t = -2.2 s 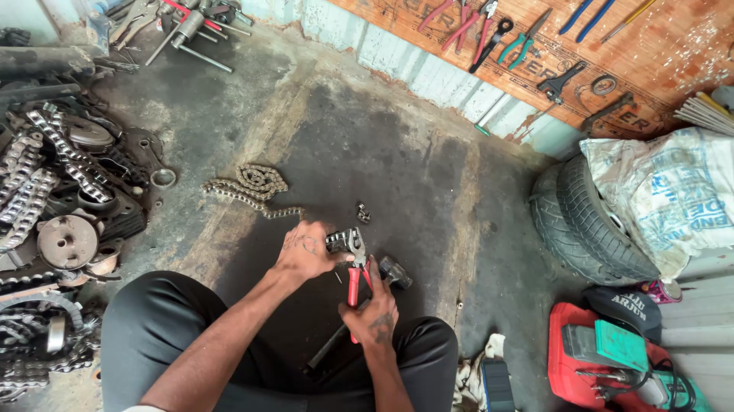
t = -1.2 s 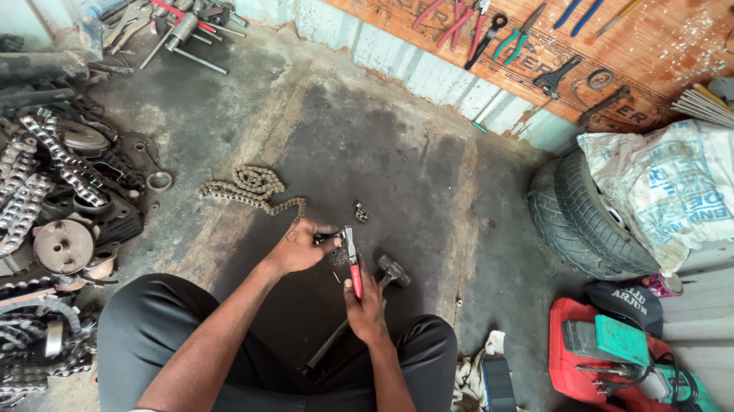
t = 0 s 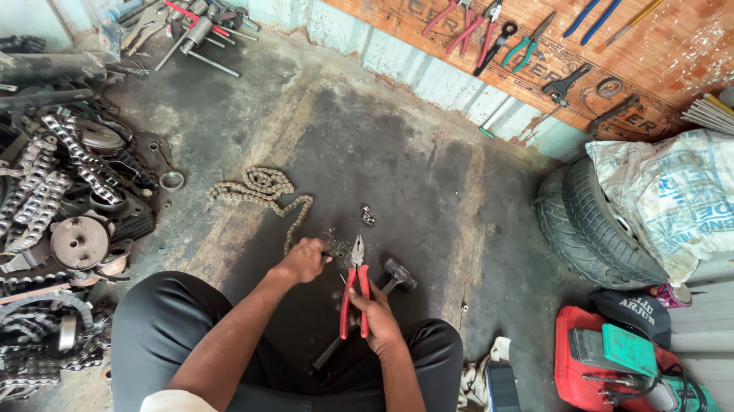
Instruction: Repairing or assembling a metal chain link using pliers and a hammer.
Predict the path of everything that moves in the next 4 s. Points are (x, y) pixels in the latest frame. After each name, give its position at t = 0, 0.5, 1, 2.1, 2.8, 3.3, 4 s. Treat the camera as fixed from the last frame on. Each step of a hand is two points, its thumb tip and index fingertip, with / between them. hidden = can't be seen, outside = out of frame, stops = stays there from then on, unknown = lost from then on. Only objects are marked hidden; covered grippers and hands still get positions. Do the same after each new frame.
left hand: (327, 256)/(324, 247) (321, 250)/(330, 243) (320, 252)/(329, 250) (335, 249)/(325, 229) (353, 281)/(325, 239) (351, 289)/(331, 246) (346, 275)/(317, 237)
right hand: (350, 290)/(346, 279) (344, 292)/(350, 272) (336, 296)/(344, 274) (342, 310)/(347, 275) (335, 315)/(338, 281) (333, 323)/(337, 282) (341, 317)/(342, 282)

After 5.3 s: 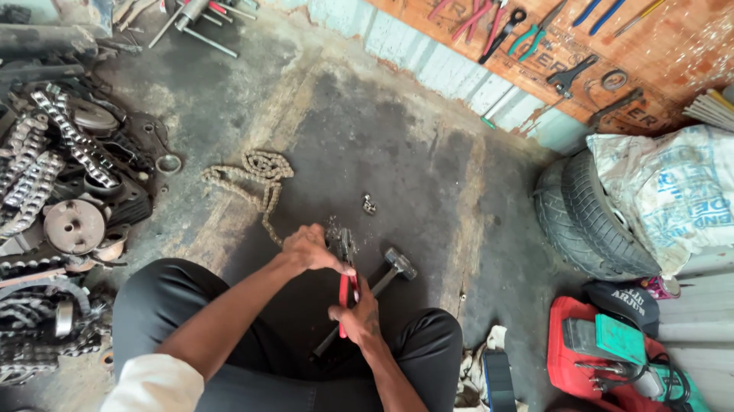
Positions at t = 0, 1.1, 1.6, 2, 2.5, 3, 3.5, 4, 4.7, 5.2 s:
red-handled combination pliers: (347, 277) (347, 256) (334, 259) (336, 260) (336, 262) (337, 264) (337, 267) (332, 265) (338, 260) (340, 259)
left hand: (352, 274)/(316, 235) (334, 204)/(332, 198) (330, 200)/(328, 194) (333, 204)/(334, 202) (332, 205)/(335, 211) (336, 211)/(342, 213) (345, 214)/(341, 225) (344, 209)/(336, 220) (343, 206)/(333, 207) (350, 213)/(347, 212)
right hand: (333, 310)/(354, 270) (346, 281)/(333, 281) (338, 294)/(326, 294) (336, 291)/(323, 288) (340, 296)/(333, 298) (338, 293)/(322, 281) (343, 295)/(325, 266) (327, 292)/(317, 271) (335, 287)/(326, 292) (341, 285)/(322, 282)

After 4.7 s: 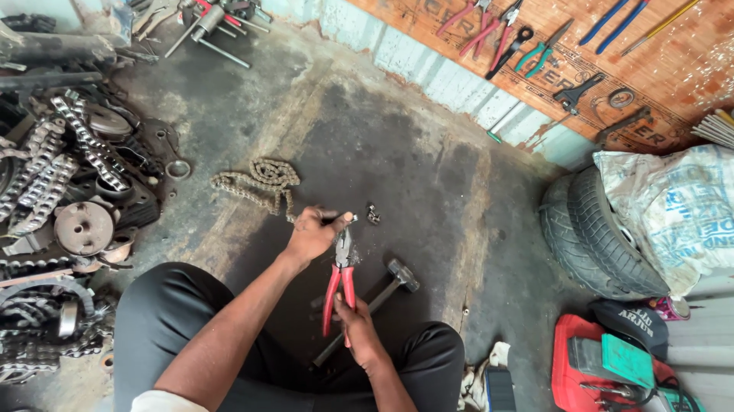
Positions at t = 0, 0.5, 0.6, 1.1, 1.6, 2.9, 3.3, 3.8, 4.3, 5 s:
red-handled combination pliers: (342, 270) (345, 269) (346, 269) (349, 271) (348, 272) (349, 278) (353, 277) (347, 277) (353, 296) (353, 269)
left hand: (349, 216)/(339, 218) (356, 224)/(352, 223) (357, 225)/(353, 223) (358, 224)/(352, 223) (356, 227)/(351, 224) (345, 246)/(351, 234) (359, 248)/(338, 228) (375, 283)/(340, 286) (367, 274)/(333, 274) (360, 257)/(333, 224)
right hand: (338, 297)/(329, 302) (344, 295)/(326, 291) (346, 295)/(326, 290) (344, 291)/(334, 299) (335, 295)/(333, 302) (342, 298)/(332, 292) (341, 302)/(339, 298) (337, 303)/(332, 307) (343, 308)/(339, 314) (348, 303)/(344, 293)

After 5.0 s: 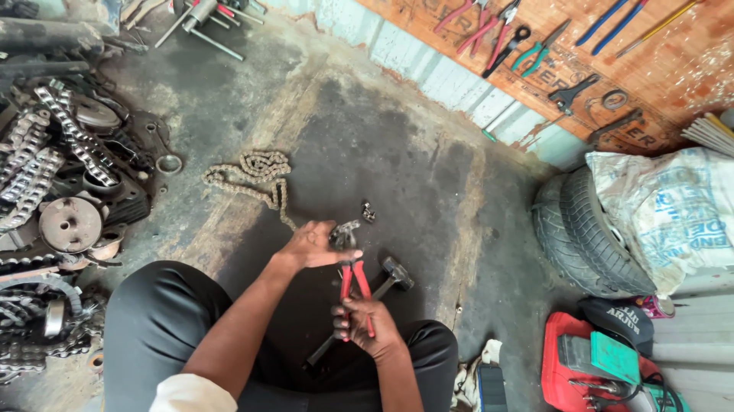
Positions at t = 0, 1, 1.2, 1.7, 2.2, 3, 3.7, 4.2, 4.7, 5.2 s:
left hand: (358, 255)/(330, 221) (351, 268)/(331, 245) (351, 268)/(331, 243) (347, 244)/(331, 244) (332, 241)/(326, 224) (325, 243)/(331, 228) (329, 243)/(333, 229) (326, 242)/(332, 231) (327, 233)/(342, 226) (331, 243)/(346, 223)
right hand: (347, 302)/(342, 291) (340, 309)/(339, 298) (337, 306)/(339, 302) (334, 306)/(337, 304) (339, 295)/(336, 302) (339, 294)/(336, 298) (346, 285)/(334, 296) (339, 291)/(328, 299) stops

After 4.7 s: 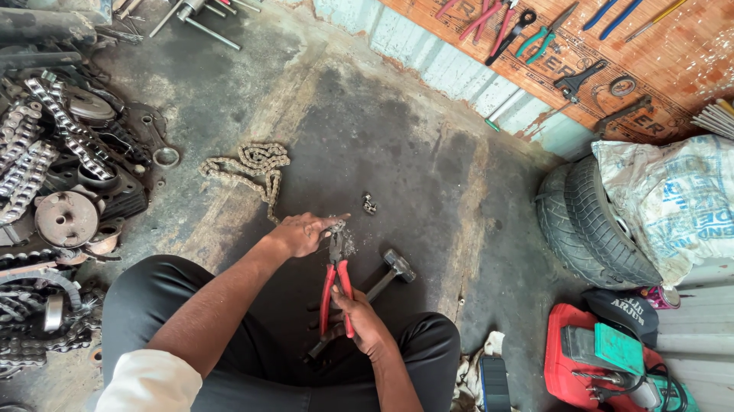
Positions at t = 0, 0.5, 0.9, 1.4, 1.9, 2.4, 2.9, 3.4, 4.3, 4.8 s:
red-handled combination pliers: (336, 267) (337, 266) (341, 265) (343, 265) (341, 267) (340, 268) (341, 269) (339, 270) (339, 278) (350, 274)
left hand: (324, 226)/(339, 218) (328, 236)/(343, 215) (329, 235)/(336, 222) (344, 231)/(353, 222) (345, 245)/(331, 246) (346, 249)/(327, 231) (344, 246)/(327, 229) (342, 246)/(320, 230) (344, 257)/(323, 234) (342, 232)/(338, 219)
right hand: (334, 285)/(322, 290) (333, 287)/(324, 289) (328, 292)/(327, 274) (331, 296)/(325, 282) (328, 298)/(326, 286) (326, 297)/(324, 289) (332, 295)/(336, 301) (330, 295)/(323, 288) (331, 299)/(331, 309) (345, 295)/(329, 290)

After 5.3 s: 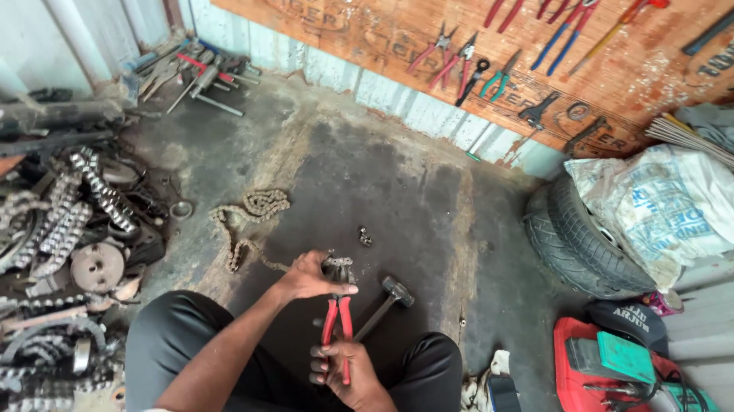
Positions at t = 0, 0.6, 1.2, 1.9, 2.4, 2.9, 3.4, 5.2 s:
red-handled combination pliers: (339, 302) (344, 305) (341, 298) (331, 300) (332, 301) (331, 297) (335, 297) (334, 318)
left hand: (353, 291)/(339, 264) (338, 271)/(335, 258) (325, 245)/(328, 237) (326, 241)/(319, 248) (332, 244)/(314, 261) (333, 248)/(327, 258) (327, 240)/(311, 242) (342, 273)/(331, 267)
right hand: (326, 349)/(317, 327) (346, 339)/(320, 321) (336, 321)/(327, 316) (339, 327)/(323, 313) (335, 329)/(320, 314) (340, 324)/(322, 296) (331, 330)/(342, 289) (327, 335)/(321, 331)

